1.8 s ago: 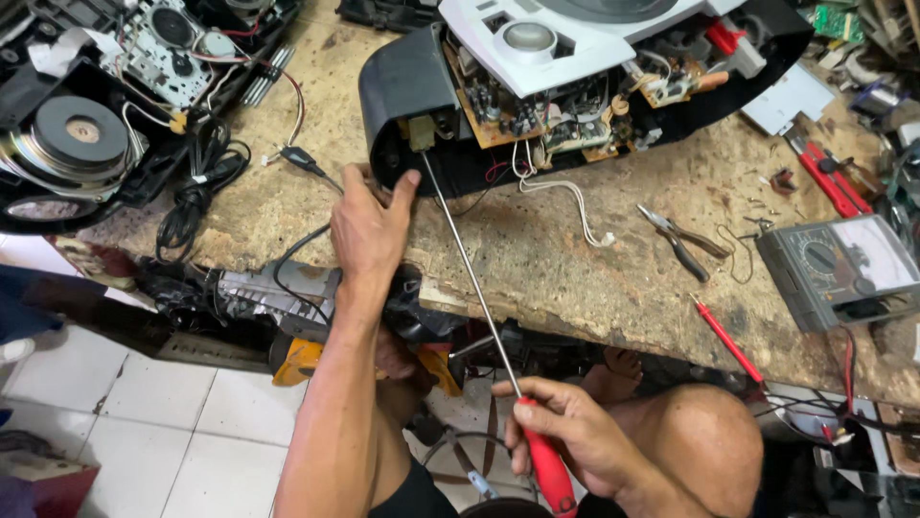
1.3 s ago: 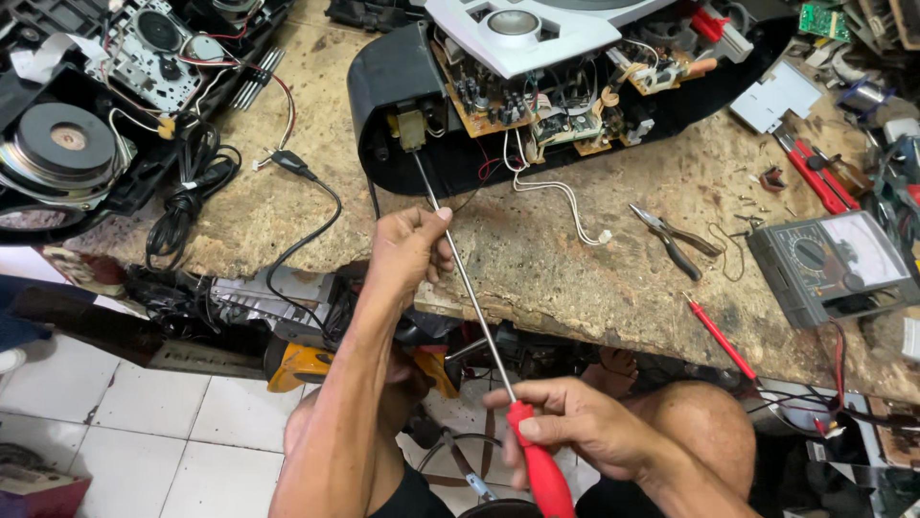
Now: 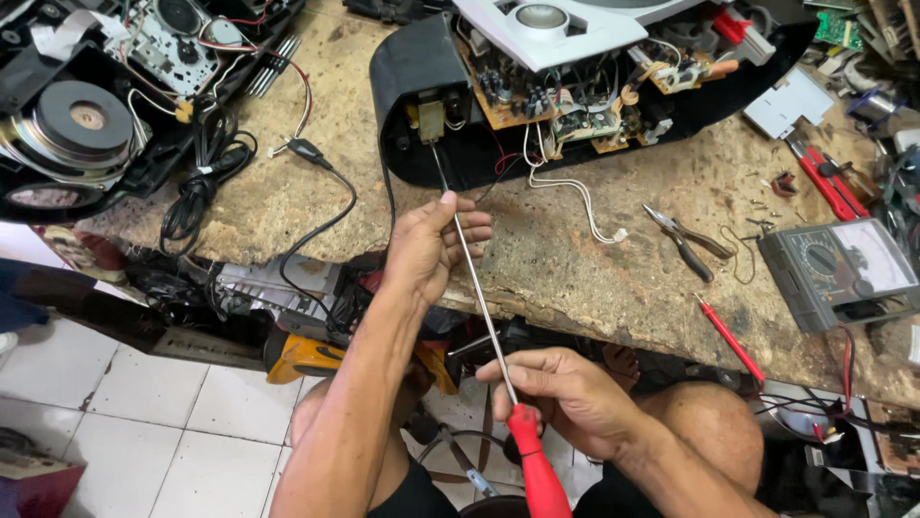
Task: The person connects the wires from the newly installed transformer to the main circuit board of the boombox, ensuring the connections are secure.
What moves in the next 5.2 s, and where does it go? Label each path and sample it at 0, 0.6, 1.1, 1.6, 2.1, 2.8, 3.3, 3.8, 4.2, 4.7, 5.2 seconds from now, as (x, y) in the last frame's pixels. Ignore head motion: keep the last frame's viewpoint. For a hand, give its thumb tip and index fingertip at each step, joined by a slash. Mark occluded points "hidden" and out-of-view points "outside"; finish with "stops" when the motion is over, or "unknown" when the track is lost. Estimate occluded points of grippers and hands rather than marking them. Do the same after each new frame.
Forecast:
long red-handled screwdriver: (509, 383) (525, 382) (515, 385) (519, 385) (516, 386) (547, 383) (549, 379) (536, 383) (529, 392) (554, 378) (571, 367)
thin black wire with metal lug: (486, 191) (486, 191) (486, 191) (486, 191) (486, 191) (486, 191) (486, 191) (486, 191) (486, 191) (492, 198) (506, 200)
left hand: (454, 193)/(472, 208) (462, 195)/(476, 208) (464, 195)/(466, 211) (465, 197)/(468, 210) (460, 201)/(471, 212) (463, 192)/(411, 194) (439, 229)/(421, 208) (437, 227)/(406, 217) (426, 206)/(419, 213) (429, 201)/(426, 184) (439, 195)/(430, 173)
right hand: (507, 375)/(479, 380) (509, 365)/(504, 382) (505, 366)/(504, 375) (502, 361)/(512, 370) (509, 351)/(477, 362) (518, 340)/(519, 348) (522, 337)/(519, 344) (517, 336)/(502, 343) (509, 335)/(481, 353) (523, 324)/(519, 329) (546, 312)/(524, 317)

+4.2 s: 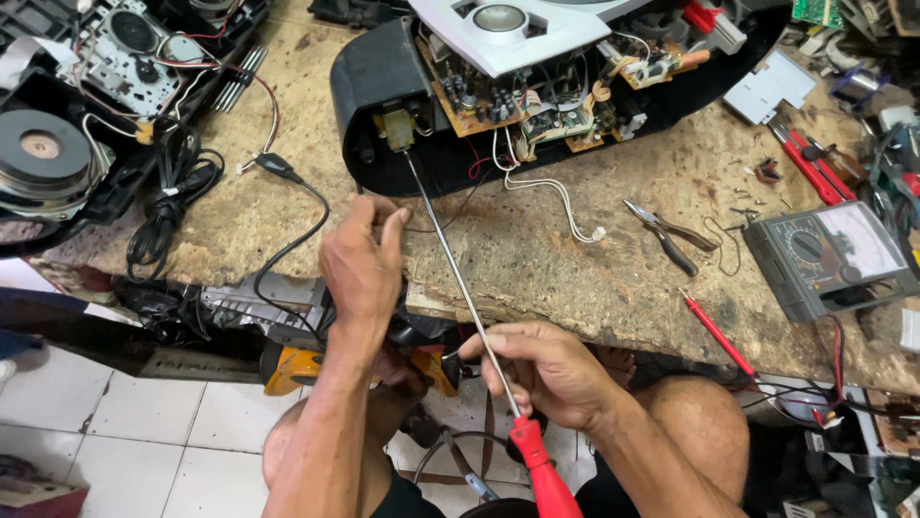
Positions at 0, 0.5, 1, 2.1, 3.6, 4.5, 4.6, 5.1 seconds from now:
long red-handled screwdriver: (512, 397) (538, 380) (555, 368) (614, 423) (601, 432) (599, 426) (597, 422) (566, 384)
thin black wire with metal lug: (457, 210) (455, 202) (470, 204) (471, 205) (477, 210) (476, 210) (476, 211) (452, 193)
left hand: (400, 210)/(394, 217) (403, 204)/(400, 187) (414, 198)/(404, 175) (413, 183)/(411, 169) (421, 179)/(418, 169) (427, 180)/(424, 169) (429, 182)/(424, 167) (432, 188)/(413, 167)
right hand: (489, 340)/(463, 359) (506, 326)/(501, 331) (528, 313)/(506, 319) (572, 353)/(553, 350) (556, 362)/(540, 363) (556, 358)/(538, 359) (554, 354)/(534, 354) (528, 315)/(510, 316)

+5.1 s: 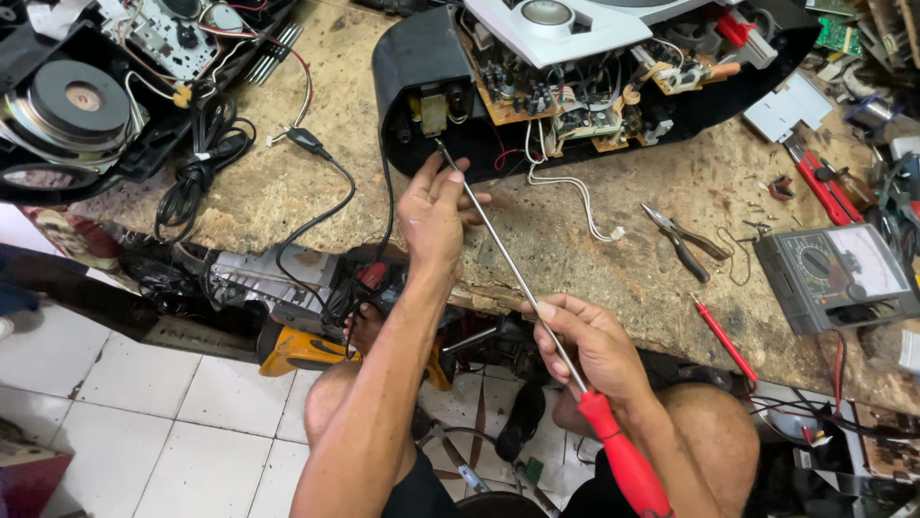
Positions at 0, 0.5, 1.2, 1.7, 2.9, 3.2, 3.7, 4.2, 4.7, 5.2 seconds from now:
long red-handled screwdriver: (576, 377) (558, 373) (539, 380) (532, 383) (570, 407) (580, 406) (565, 392) stops
thin black wire with metal lug: (489, 178) (489, 174) (484, 176) (485, 175) (454, 156) (444, 152) (439, 151) (441, 153) (442, 162) (443, 167)
left hand: (458, 177)/(439, 155) (460, 176)/(437, 153) (454, 176)/(429, 153) (454, 175)/(432, 153) (452, 167)/(449, 156) (443, 169)/(444, 161) (435, 172)/(440, 161) (436, 176)/(441, 162) (438, 183)/(437, 158) (440, 182)/(437, 154)
right hand: (545, 307)/(527, 307) (528, 305)/(514, 304) (515, 307)/(494, 307) (506, 302)/(489, 310) (534, 328)/(514, 335) (548, 329)/(526, 329) (531, 315)/(512, 314) stops

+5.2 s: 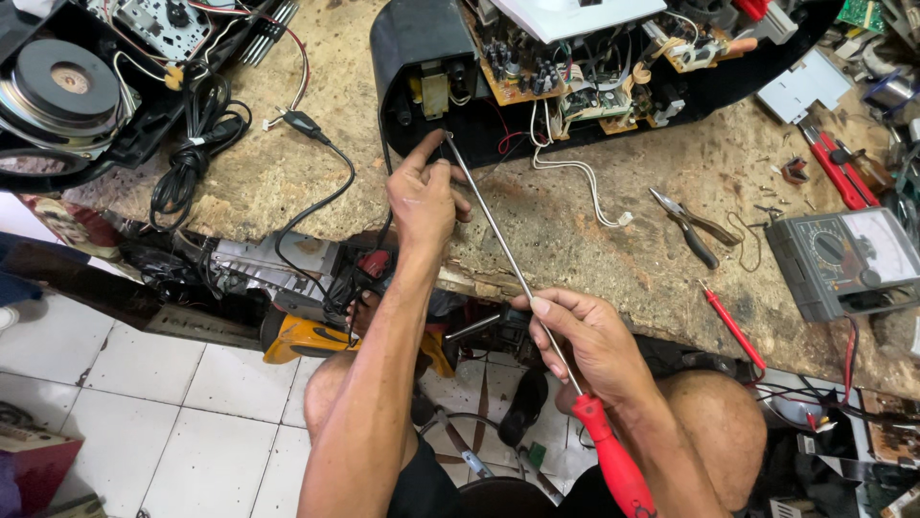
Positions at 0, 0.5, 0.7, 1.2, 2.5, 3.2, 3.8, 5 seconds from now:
long red-handled screwdriver: (574, 378) (587, 387) (590, 388) (565, 178) (491, 160) (535, 168) (680, 319) (653, 311)
thin black wire with metal lug: (444, 150) (447, 150) (448, 148) (453, 154) (477, 201) (493, 199) (467, 166) (504, 183)
left hand: (441, 165)/(438, 135) (443, 164)/(438, 137) (445, 164)/(441, 138) (446, 168)/(449, 144) (451, 156)/(457, 165) (471, 159)/(475, 155) (444, 139)/(449, 131) (449, 148)/(455, 143)
right hand: (536, 303)/(516, 304) (551, 311)/(530, 310) (559, 311)/(539, 306) (532, 179)/(515, 171) (464, 154)/(461, 154) (502, 179)/(515, 168) (618, 280)/(597, 251) (581, 260)/(553, 228)

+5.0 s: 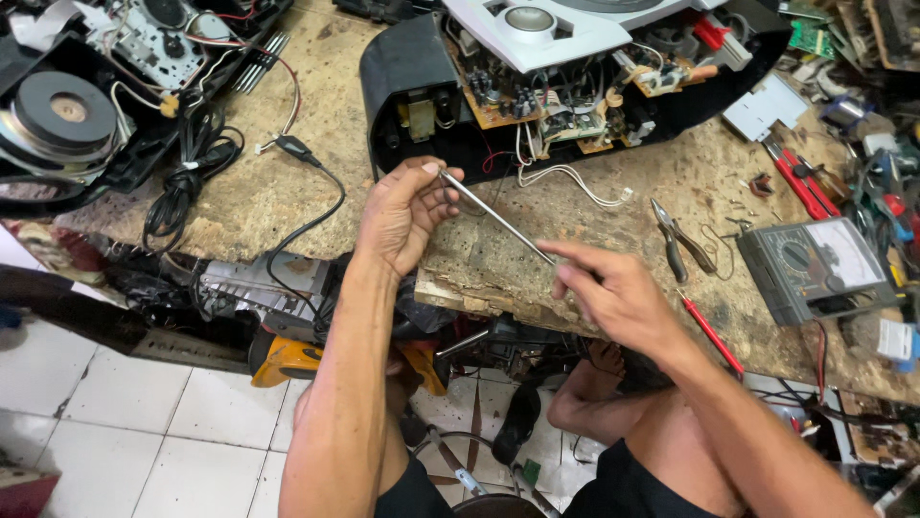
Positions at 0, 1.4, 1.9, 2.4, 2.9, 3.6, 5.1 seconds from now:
long red-handled screwdriver: (632, 319) (538, 377) (515, 383) (510, 383) (514, 370) (516, 374) (547, 381)
opened black and silver boombox: (568, 75) (542, 86) (560, 90) stops
thin black wire with metal lug: (489, 201) (423, 165) (422, 162) (422, 162) (424, 161) hidden (433, 173)
left hand: (436, 169)/(442, 164) (379, 173)/(348, 112) (387, 180)/(377, 166) (462, 235)/(465, 247) (463, 233)/(465, 245) (465, 236)/(466, 248) (464, 208)/(462, 206)
right hand: (564, 273)/(536, 242) (431, 164)/(427, 143) (429, 155)/(431, 143) (429, 159)/(430, 155) (432, 167)/(438, 149) (434, 167)/(437, 152) (568, 436)/(563, 391)

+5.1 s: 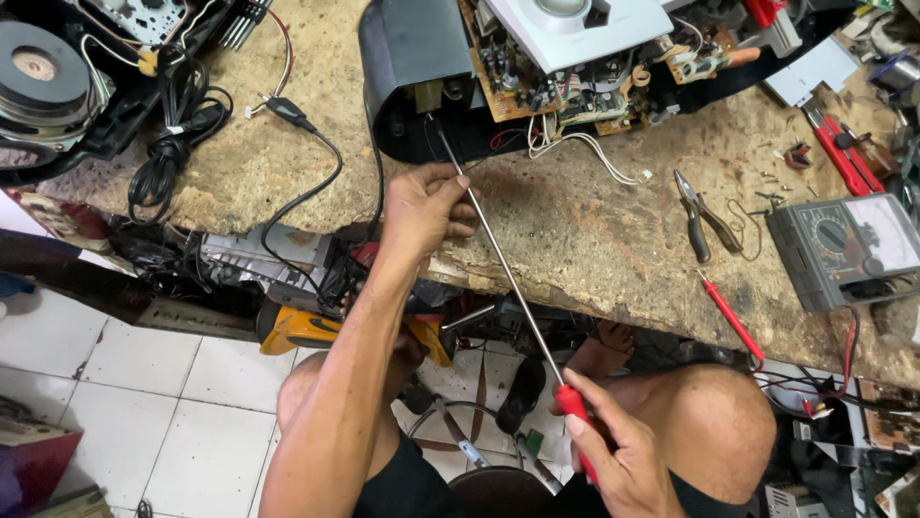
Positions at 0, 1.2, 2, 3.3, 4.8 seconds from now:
long red-handled screwdriver: (552, 366) (584, 376) (587, 373) (574, 360) (563, 351)
opened black and silver boombox: (578, 55) (597, 52) (606, 44) (588, 56) (588, 56)
left hand: (468, 179)/(466, 177) (434, 144)/(408, 124) (427, 149)/(429, 153) (425, 148)/(424, 159) (429, 133)/(431, 142)
right hand: (573, 422)/(568, 376) (599, 436)/(600, 382) (612, 442)/(613, 387) (600, 425)/(604, 376) (585, 416)/(591, 365)

